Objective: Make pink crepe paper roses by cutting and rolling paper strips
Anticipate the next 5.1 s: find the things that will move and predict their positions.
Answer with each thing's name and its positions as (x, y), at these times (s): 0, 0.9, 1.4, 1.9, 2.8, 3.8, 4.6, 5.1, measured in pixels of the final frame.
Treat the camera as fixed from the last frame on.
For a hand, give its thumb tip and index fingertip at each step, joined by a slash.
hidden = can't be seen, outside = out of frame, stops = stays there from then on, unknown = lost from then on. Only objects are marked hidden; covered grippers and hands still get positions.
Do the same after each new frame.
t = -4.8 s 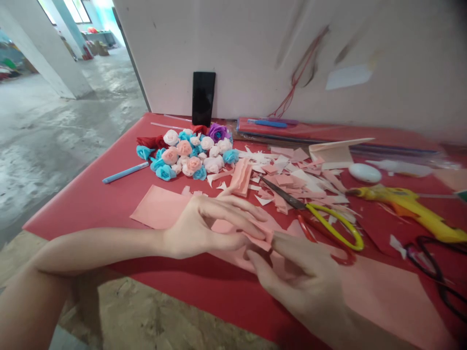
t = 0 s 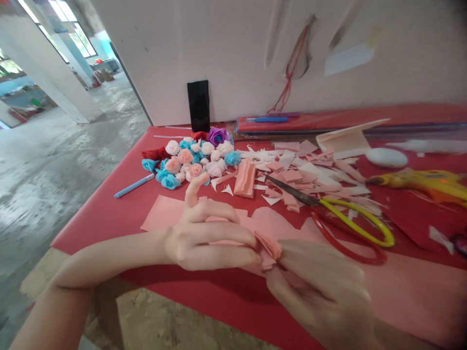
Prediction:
left hand: (267, 243)/(256, 255) (266, 249)/(242, 246) unknown
right hand: (274, 248)/(273, 278) (272, 253)/(280, 287) unknown

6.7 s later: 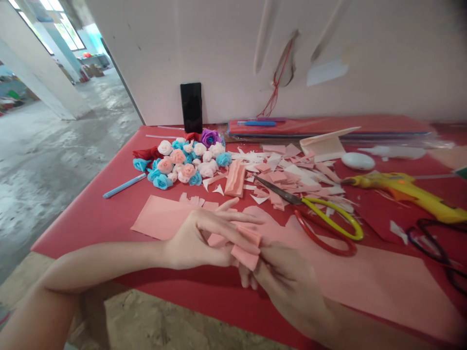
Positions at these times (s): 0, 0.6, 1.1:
folded pink crepe paper piece: (247, 249) (238, 223) (238, 226)
left hand: (242, 262)/(263, 256) (233, 232)/(248, 225) (240, 232)/(245, 228)
right hand: (247, 251)/(248, 284) (250, 245)/(241, 255) (333, 221)/(314, 202)

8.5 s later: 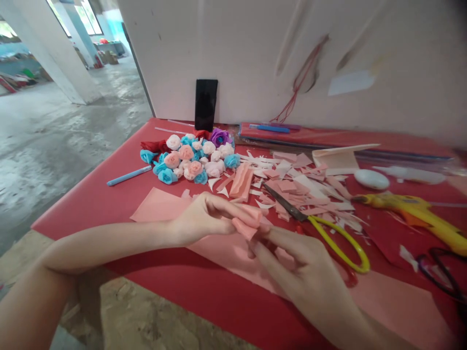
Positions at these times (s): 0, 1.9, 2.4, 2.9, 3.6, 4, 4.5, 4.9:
folded pink crepe paper piece: (248, 223) (267, 247) (261, 242) stops
left hand: (238, 231)/(257, 224) (256, 252)/(251, 255) unknown

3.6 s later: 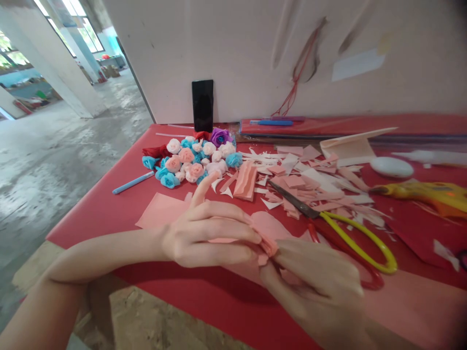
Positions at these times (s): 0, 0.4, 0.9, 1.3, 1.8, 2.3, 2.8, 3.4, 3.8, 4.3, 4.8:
folded pink crepe paper piece: (266, 246) (265, 245) (266, 246) (265, 246) (264, 246) (261, 251) (258, 264) (260, 267) (260, 265) (254, 255) (256, 248)
left hand: (252, 249)/(245, 254) (252, 248)/(251, 252) (252, 249)/(250, 252) (254, 249)/(251, 254) (254, 248)/(254, 254) (255, 246)/(257, 241) (257, 252)/(253, 259) (254, 275)/(263, 287) (254, 267)/(263, 281) (249, 259)/(276, 270) (249, 257)/(275, 249)
right hand: (263, 248)/(283, 288) (264, 247)/(280, 285) (265, 247)/(286, 288) (263, 248)/(284, 289) (267, 247)/(291, 293) (260, 250)/(274, 285) (260, 257)/(262, 282) (262, 262)/(266, 285) (252, 259)/(255, 278) (263, 255)/(265, 281) (259, 250)/(261, 278)

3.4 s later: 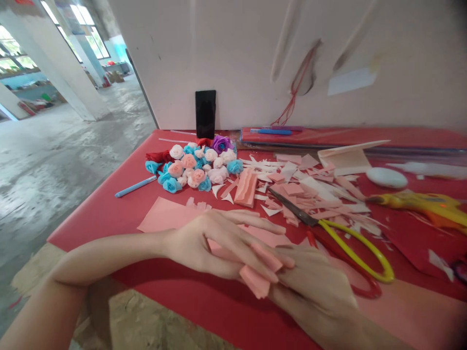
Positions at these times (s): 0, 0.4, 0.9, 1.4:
folded pink crepe paper piece: (261, 272) (262, 270) (256, 261) (257, 254)
left hand: (256, 280)/(264, 292) (256, 272)/(264, 286) (250, 265)/(277, 275) (251, 263)/(275, 255)
right hand: (264, 267)/(267, 290) (253, 264)/(256, 283) (265, 261)/(266, 287) (260, 256)/(262, 284)

